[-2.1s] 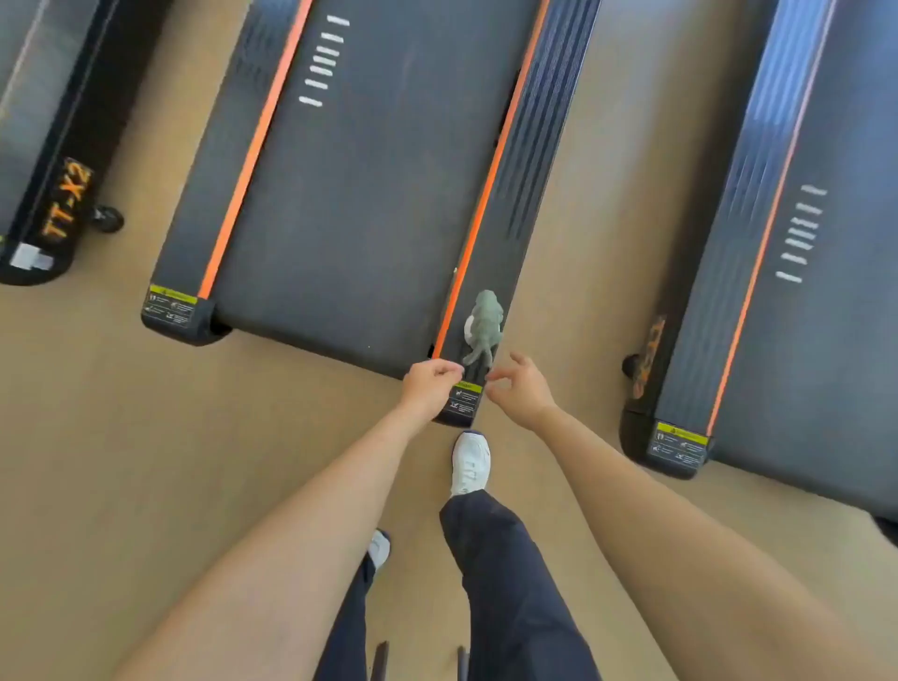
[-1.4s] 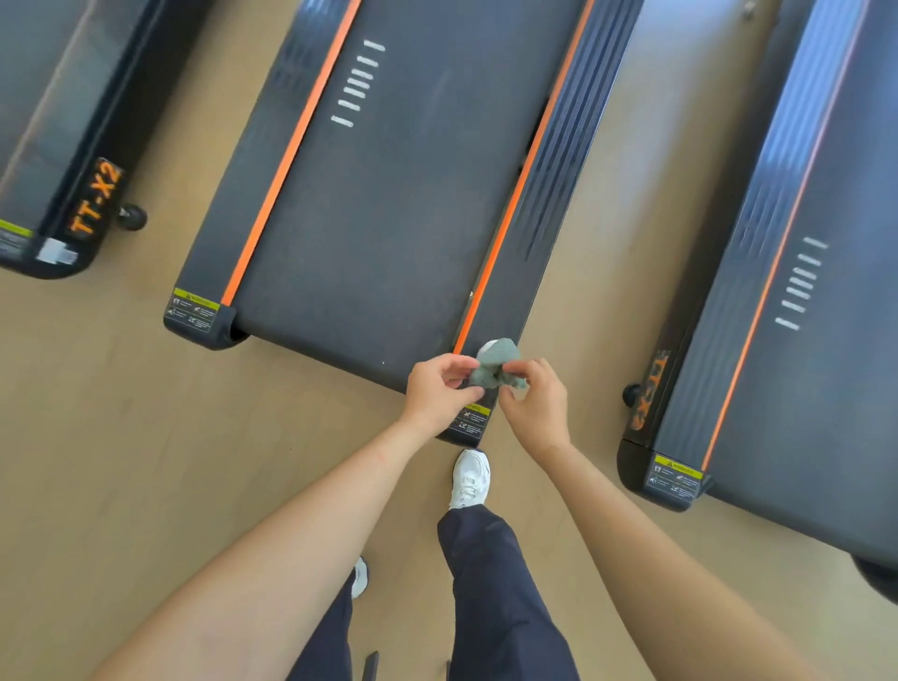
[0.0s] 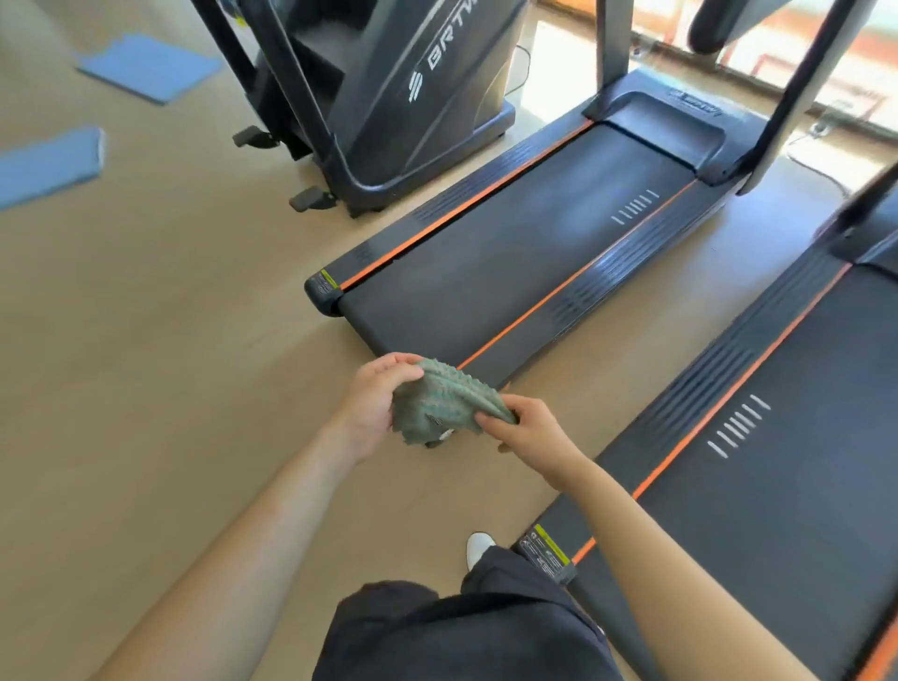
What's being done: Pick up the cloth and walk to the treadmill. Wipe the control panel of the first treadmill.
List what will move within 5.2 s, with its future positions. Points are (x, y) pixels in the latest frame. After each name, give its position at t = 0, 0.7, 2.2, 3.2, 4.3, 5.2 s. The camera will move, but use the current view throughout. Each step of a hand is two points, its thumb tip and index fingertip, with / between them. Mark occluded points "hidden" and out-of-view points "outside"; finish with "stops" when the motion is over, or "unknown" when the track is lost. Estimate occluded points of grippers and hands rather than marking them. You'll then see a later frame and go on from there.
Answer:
gray-green cleaning cloth: (441, 400) (398, 172) outside outside outside outside
left hand: (425, 373)/(428, 366) (375, 139)/(379, 141) outside outside outside outside
right hand: (477, 417)/(478, 422) (430, 155)/(425, 153) outside outside outside outside

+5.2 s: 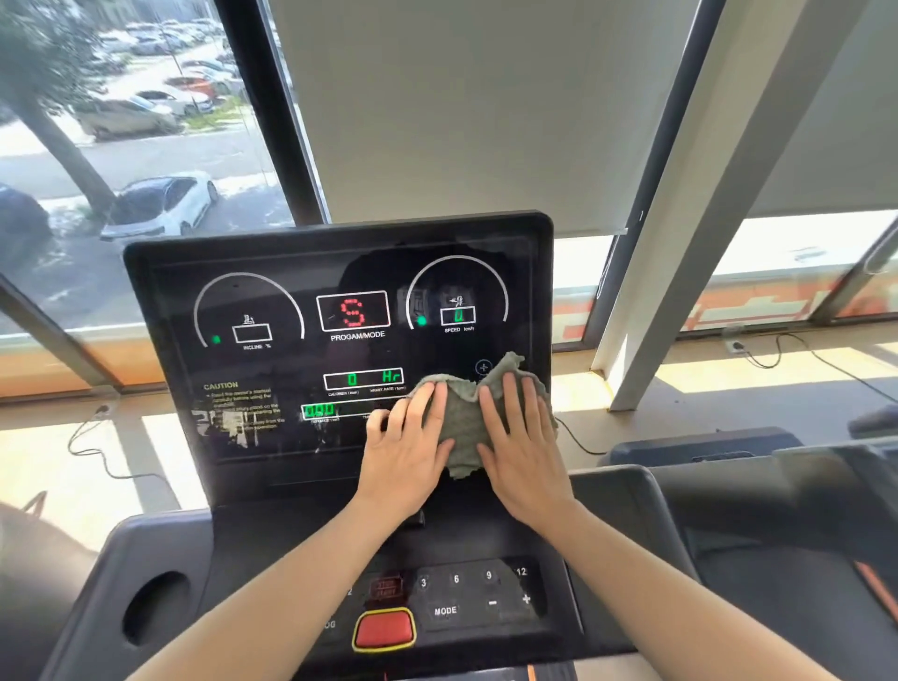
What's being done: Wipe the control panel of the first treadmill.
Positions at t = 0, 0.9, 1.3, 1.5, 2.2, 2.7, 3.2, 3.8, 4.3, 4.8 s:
gray-green cleaning cloth: (470, 413) (415, 276) (406, 393) (402, 426) (353, 309) (306, 293) (343, 420) (286, 347) (219, 296) (256, 436)
left hand: (446, 442)/(433, 384) (389, 303)/(352, 241) (382, 415)/(349, 364) (377, 450)/(347, 404) (354, 332)/(292, 279) (290, 317)/(281, 279) (327, 450)/(329, 412) (285, 373)/(267, 322) (229, 328)/(189, 275) (261, 467)/(236, 421)
right hand: (485, 443)/(490, 387) (415, 294)/(433, 232) (416, 420)/(420, 360) (423, 459)/(418, 399) (381, 326)/(374, 273) (333, 325)/(320, 266) (372, 467)/(354, 414) (311, 374)/(300, 321) (245, 327)/(224, 264) (294, 472)/(264, 420)

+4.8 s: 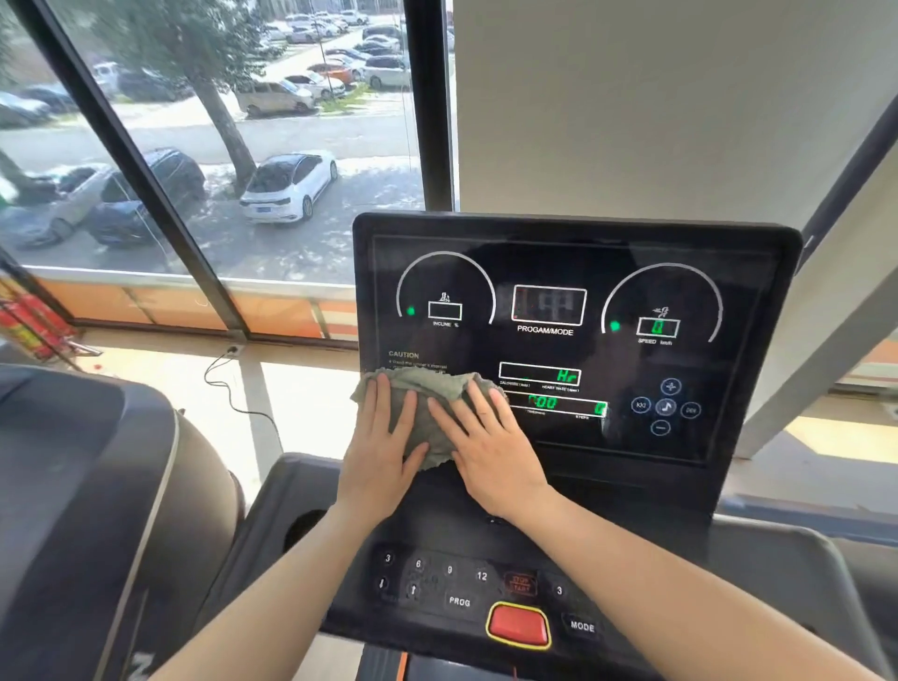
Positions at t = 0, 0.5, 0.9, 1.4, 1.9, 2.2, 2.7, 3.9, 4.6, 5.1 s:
gray-green cleaning cloth: (424, 407) (424, 296) (477, 257) (690, 276) (610, 276) (477, 282) (474, 292) (494, 371) (502, 399) (679, 425)
left hand: (421, 438)/(406, 389) (425, 319)/(404, 270) (475, 283)/(456, 223) (673, 317)/(678, 245) (596, 315)/(588, 246) (474, 315)/(451, 255) (471, 330)/(459, 272) (483, 403)/(472, 348) (485, 432)/(479, 380) (648, 461)/(672, 407)
right hand: (453, 449)/(438, 395) (442, 332)/(441, 272) (488, 290)/(499, 233) (690, 316)/(727, 258) (615, 313)/(639, 253) (498, 319)/(495, 251) (492, 328)/(501, 267) (509, 406)/(517, 349) (524, 439)/(528, 382) (691, 473)/(721, 420)

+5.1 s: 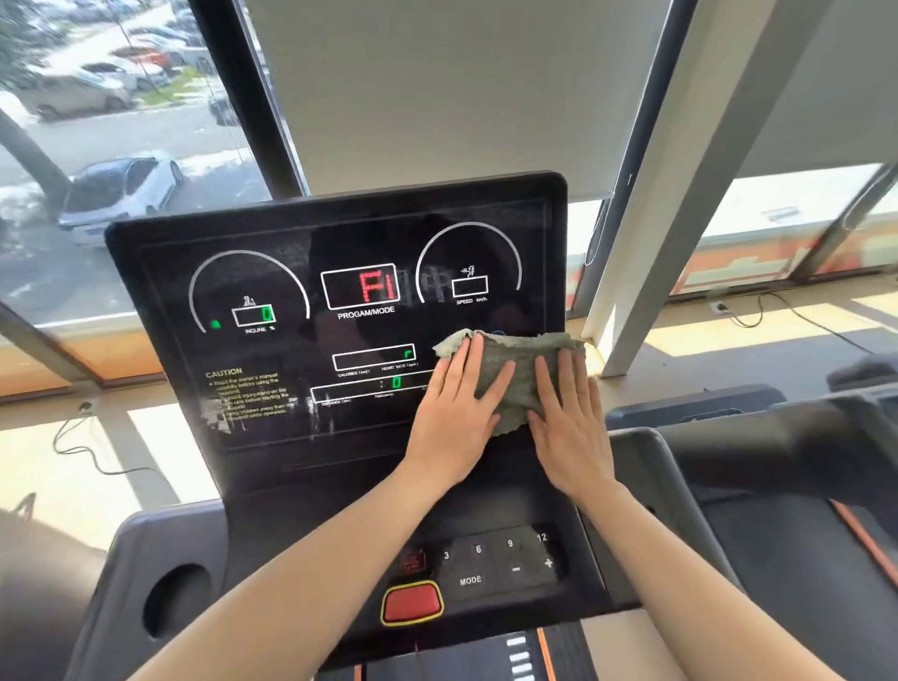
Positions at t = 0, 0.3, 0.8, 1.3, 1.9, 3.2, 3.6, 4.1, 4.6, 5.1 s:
gray-green cleaning cloth: (516, 372) (498, 396) (338, 446) (270, 432) (284, 524) (283, 601) (263, 594) (260, 587) (310, 586) (264, 538)
left hand: (497, 412)/(504, 357) (465, 430)/(480, 386) (310, 480)/(312, 448) (228, 445)/(226, 446) (230, 511)/(245, 493) (251, 670)/(271, 627) (234, 665)/(247, 631) (201, 664)/(207, 630) (208, 648)/(212, 623) (213, 660)/(212, 630)
right hand: (536, 412)/(548, 358) (515, 439)/(521, 389) (372, 487)/(351, 446) (313, 424)/(302, 420) (324, 517)/(309, 508) (314, 670)/(306, 620) (262, 649)/(256, 594) (238, 630)/(239, 581) (310, 622)/(315, 562) (265, 562)/(262, 508)

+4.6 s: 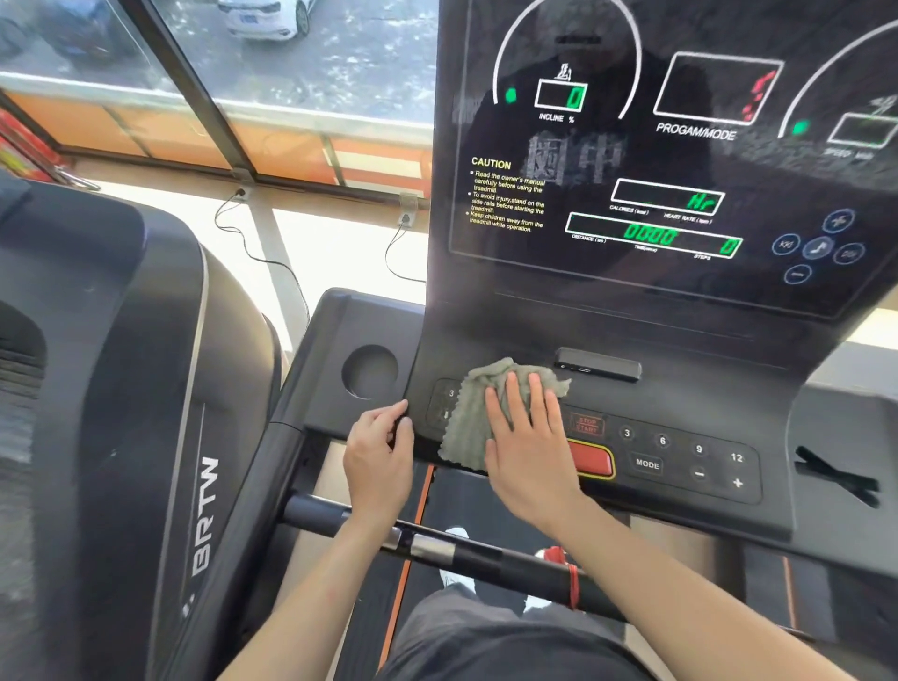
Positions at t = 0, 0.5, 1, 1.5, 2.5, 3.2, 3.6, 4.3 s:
gray-green cleaning cloth: (494, 407) (461, 350) (444, 412) (455, 408) (602, 456) (644, 453) (669, 399) (563, 345)
left hand: (402, 419)/(405, 402) (402, 430)/(402, 408) (405, 437)/(403, 408) (405, 436)/(403, 408) (457, 455)/(412, 417) (479, 463)/(425, 422) (504, 444)/(461, 381) (517, 404)/(489, 355)
right hand: (491, 436)/(497, 389) (459, 371)/(463, 323) (445, 453)/(440, 402) (439, 437)/(442, 389) (603, 505)/(611, 452) (635, 495)/(636, 450) (665, 425)/(660, 380) (561, 385)/(552, 344)

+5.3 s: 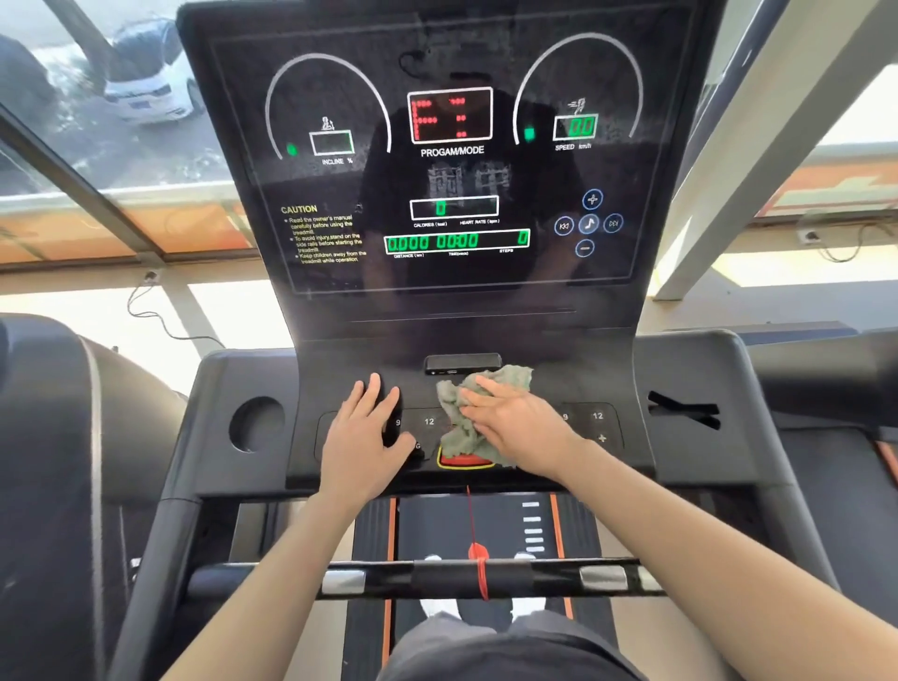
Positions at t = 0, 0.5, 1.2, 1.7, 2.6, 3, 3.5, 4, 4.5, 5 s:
gray-green cleaning cloth: (477, 409) (539, 406) (579, 376) (546, 374) (626, 415) (608, 427) (595, 374) (602, 413) (595, 382) (617, 482)
left hand: (406, 429)/(394, 388) (405, 429)/(391, 394) (489, 402)/(473, 350) (486, 395)/(479, 357) (499, 407)/(489, 368) (608, 442)/(617, 399) (568, 374)/(567, 369) (578, 406)/(580, 400) (578, 378)/(578, 371) (593, 487)/(596, 481)
right hand: (478, 423)/(464, 409) (546, 418)/(533, 393) (590, 396)/(582, 361) (538, 404)/(518, 378) (632, 428)/(622, 407) (619, 447)/(604, 426) (615, 383)/(610, 372) (618, 412)/(606, 406) (617, 386)/(609, 379) (637, 510)/(629, 497)

